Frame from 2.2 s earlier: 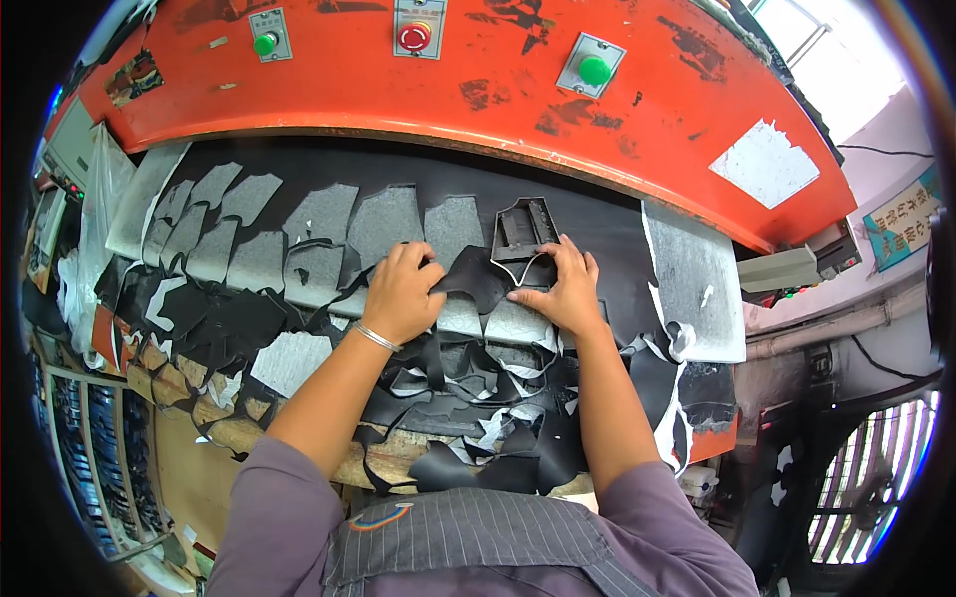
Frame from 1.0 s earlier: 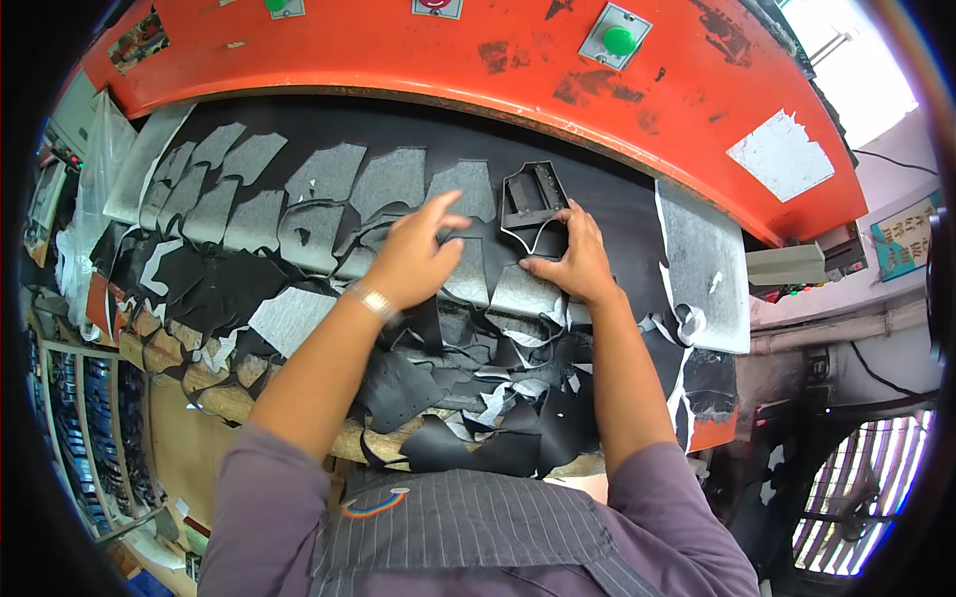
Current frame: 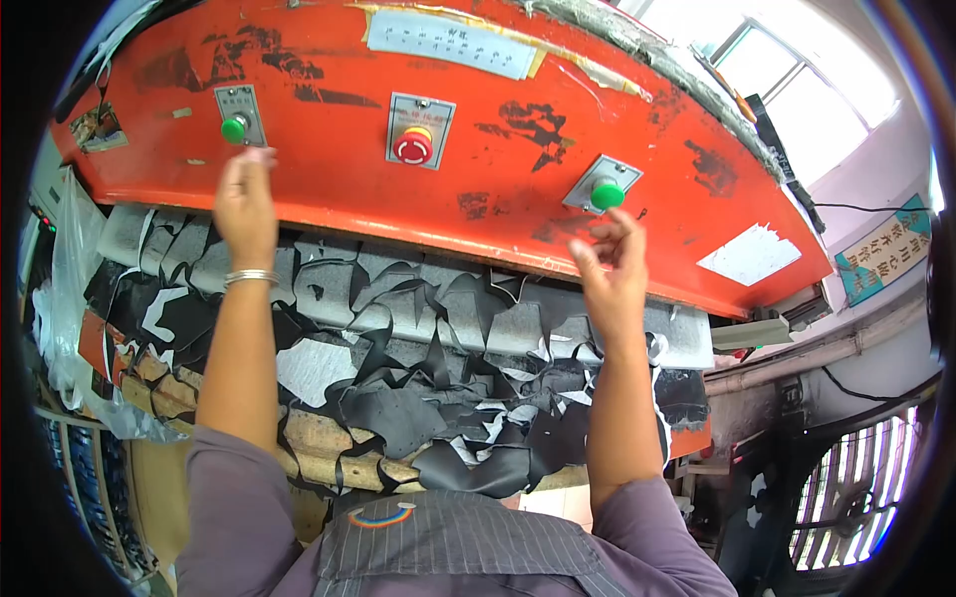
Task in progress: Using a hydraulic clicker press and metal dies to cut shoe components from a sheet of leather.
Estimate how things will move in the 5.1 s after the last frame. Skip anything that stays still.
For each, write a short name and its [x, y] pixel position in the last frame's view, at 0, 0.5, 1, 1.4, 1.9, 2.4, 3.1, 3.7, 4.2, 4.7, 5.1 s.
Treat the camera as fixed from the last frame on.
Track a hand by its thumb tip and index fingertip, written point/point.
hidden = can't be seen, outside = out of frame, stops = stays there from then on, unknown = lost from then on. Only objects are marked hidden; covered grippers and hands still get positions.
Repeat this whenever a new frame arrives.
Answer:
metal cutting die: [508, 284] [517, 274] [526, 264] [533, 256] [546, 329] [578, 290] [568, 279] [569, 279] hidden hidden hidden
sliding press table with white cutting board: [411, 340] [411, 340] [423, 335] [466, 337] [466, 337] [466, 337] [466, 337] [466, 337] [466, 337] [428, 352] [448, 333]
white-backed leather cut piece: hidden hidden hidden hidden hidden [506, 345] [480, 404] stops
left hand: [258, 161]/[269, 160] [387, 382]/[374, 387] [466, 448]/[449, 450] [491, 316]/[473, 302] [506, 380]/[495, 308] [498, 365]/[485, 361] [524, 362]/[513, 329] [464, 322]/[459, 304] [186, 170]/[193, 183] [478, 472]/[469, 463] [486, 466]/[472, 460]
right hand: [564, 251]/[603, 217] [537, 410]/[559, 388] [537, 459]/[549, 442] [506, 331]/[515, 285] [528, 369]/[527, 312] [547, 332]/[554, 285] [550, 332]/[571, 291] [552, 332]/[572, 293] [602, 243]/[637, 227] [530, 493]/[544, 457] [537, 470]/[549, 447]

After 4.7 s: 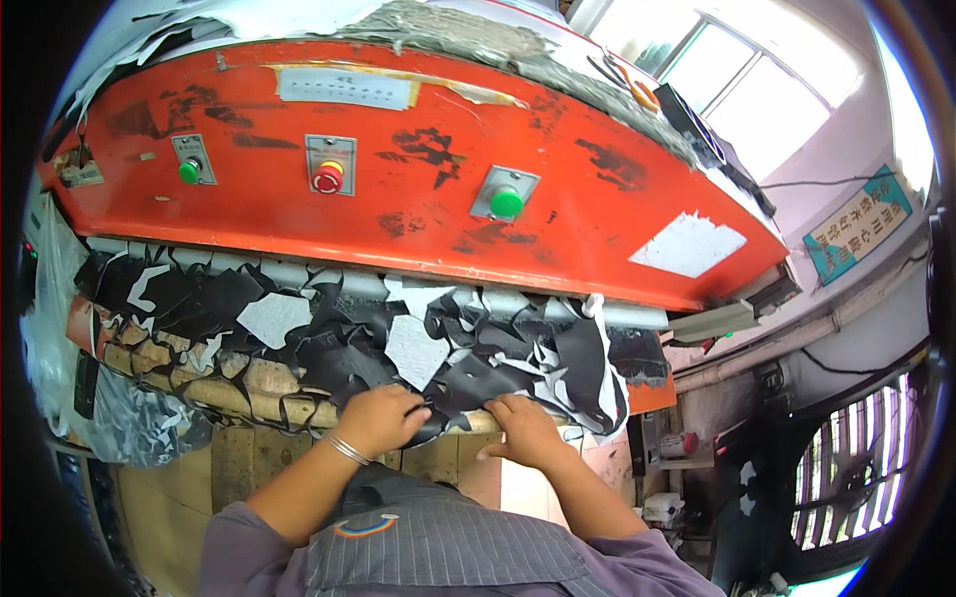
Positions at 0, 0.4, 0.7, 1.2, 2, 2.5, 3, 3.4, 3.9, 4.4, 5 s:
metal cutting die: hidden hidden [500, 237] [506, 255] [536, 256] [524, 268] [516, 259] [520, 278] [522, 273] [513, 262] [522, 277]
sliding press table with white cutting board: [381, 313] [400, 301] [442, 318] stops
white-backed leather cut piece: hidden hidden hidden hidden [498, 268] [415, 341] hidden hidden hidden hidden hidden
left hand: [421, 409]/[413, 403] [430, 408]/[417, 403] [430, 348]/[425, 345] [495, 243]/[485, 249] [482, 273]/[489, 267] [416, 351]/[394, 338] [489, 263]/[484, 228] [497, 275]/[505, 233] [507, 309]/[502, 268] [504, 317]/[490, 270] [512, 324]/[500, 275]
right hand: [481, 445]/[491, 406] [487, 423]/[496, 396] [469, 279]/[487, 244] [515, 258]/[529, 225] [528, 286]/[532, 256] [538, 300]/[558, 260] [543, 291]/[563, 256] [545, 292]/[560, 260] [548, 284]/[562, 250] [553, 280]/[557, 256] [555, 286]/[557, 267]

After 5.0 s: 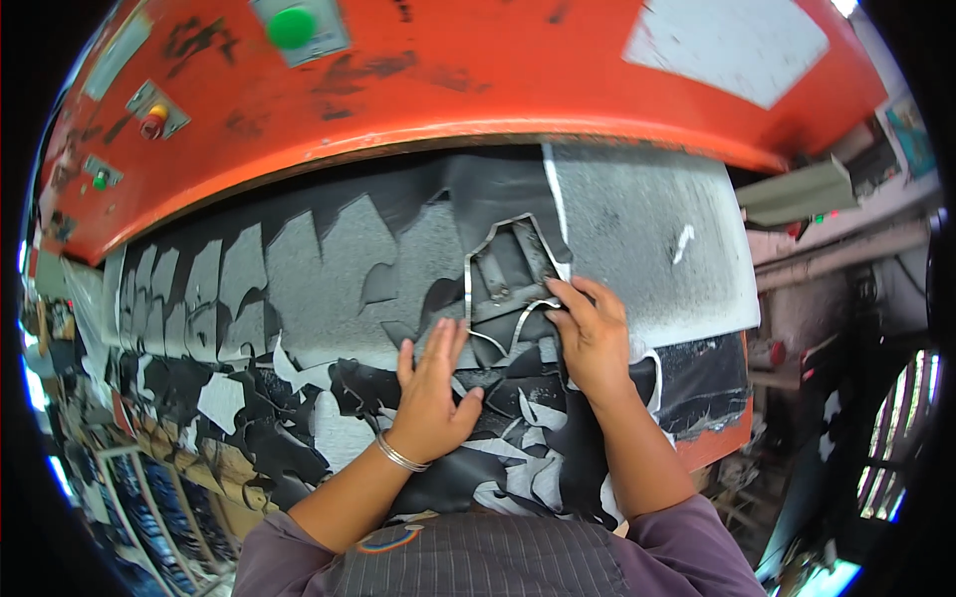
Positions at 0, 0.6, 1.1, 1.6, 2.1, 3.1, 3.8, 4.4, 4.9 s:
metal cutting die: [512, 281] [532, 281] [520, 273] [506, 263] [487, 250] [582, 292] [495, 167] [498, 167] [504, 171]
sliding press table with white cutting board: [411, 366] [411, 366] [411, 366] [349, 303] [350, 299] [380, 344] stops
left hand: [475, 395]/[445, 322] [469, 386]/[438, 322] [69, 257]/[65, 281] [364, 455]/[359, 442] [370, 458]/[362, 445] [534, 309]/[528, 319] [462, 270]/[427, 209] [465, 256]/[420, 183] [465, 264]/[429, 187]
right hand: [555, 314]/[556, 283] [553, 321]/[558, 284] [292, 221]/[318, 162] [450, 473]/[459, 436] [458, 448]/[462, 406] [558, 333]/[582, 234] [528, 201]/[540, 157] [529, 208]/[542, 163] [532, 212]/[546, 169]

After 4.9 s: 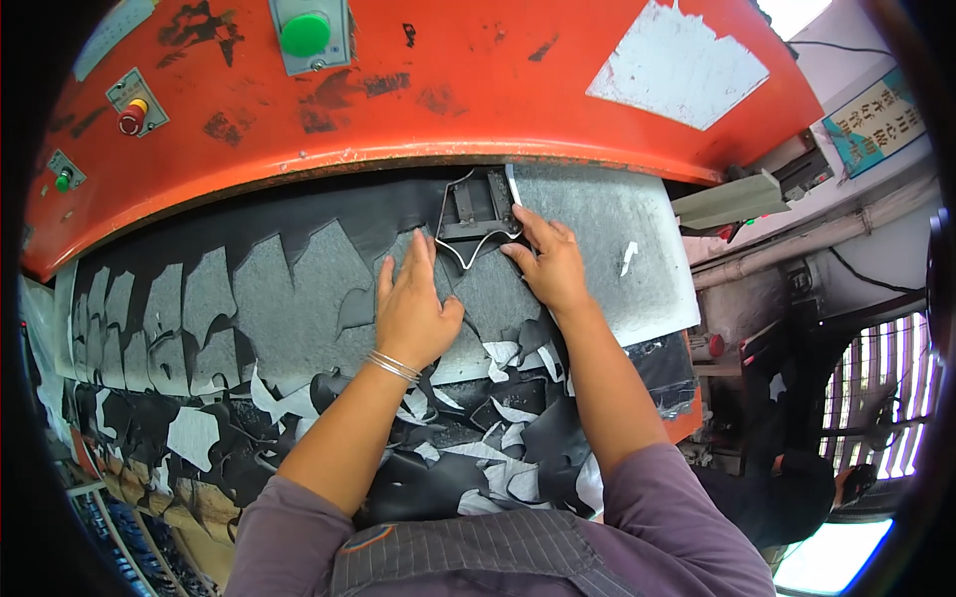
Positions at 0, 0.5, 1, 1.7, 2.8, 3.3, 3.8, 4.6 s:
metal cutting die: [476, 213] hidden hidden hidden [561, 481] [500, 527] [486, 496] [348, 522]
sliding press table with white cutting board: [385, 385] [385, 385] [385, 385] [325, 369] [316, 318] stops
bunch of black leather cut pieces: hidden hidden hidden hidden hidden [486, 538] [143, 530] [127, 526]
left hand: [445, 302]/[411, 231] [138, 257]/[111, 255] [151, 391]/[150, 373] [365, 475]/[346, 446] [532, 499]/[528, 490] [481, 541]/[479, 535] [169, 544]/[153, 536] [106, 514]/[98, 484]
right hand: [503, 251]/[515, 211] [479, 270]/[506, 210] [382, 438]/[419, 403] [463, 525]/[461, 498] [593, 494]/[549, 429] [516, 558]/[500, 481] [462, 531]/[474, 483] [345, 526]/[328, 494]

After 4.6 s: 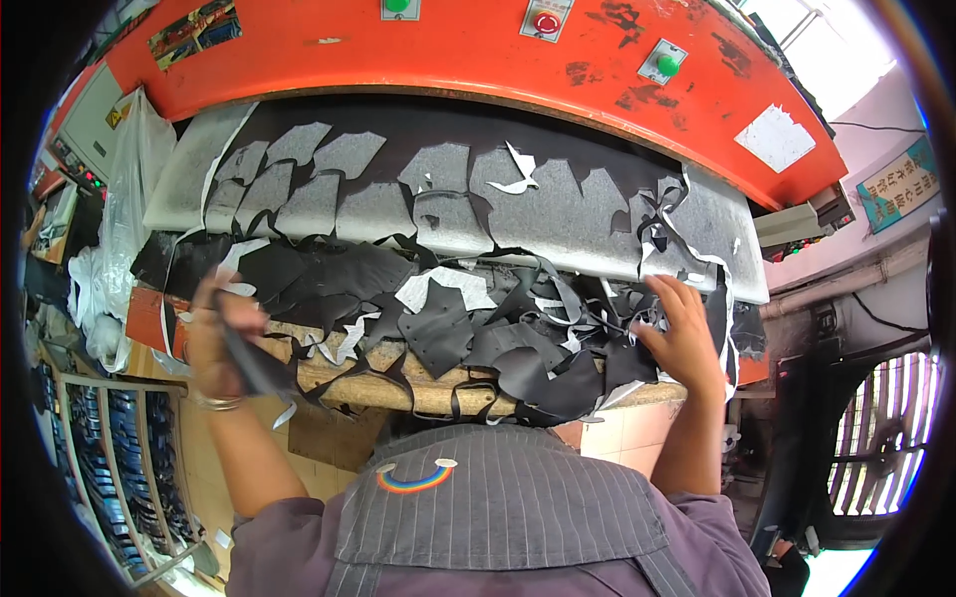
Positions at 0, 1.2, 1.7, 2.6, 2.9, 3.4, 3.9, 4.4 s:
bunch of black leather cut pieces: [254, 358] [293, 265] [223, 247] [191, 253] [188, 310] [202, 420] [415, 323] [416, 416]
small stack of black leather pieces: hidden [418, 302] [381, 266] [444, 274] [474, 313] [402, 306] [454, 314] [451, 402]
left hand: [221, 328]/[232, 282] [291, 279]/[268, 278] [224, 256]/[229, 256] [194, 274]/[188, 251] [172, 320]/[170, 303] [197, 433]/[199, 413] [396, 398]/[392, 365] [412, 442]/[400, 410]
right hand: [630, 331]/[642, 286] [442, 323]/[420, 291] [387, 274]/[401, 260] [442, 272]/[449, 254] [479, 322]/[487, 294] [410, 301]/[424, 287] [436, 243]/[426, 237] [456, 393]/[411, 367]

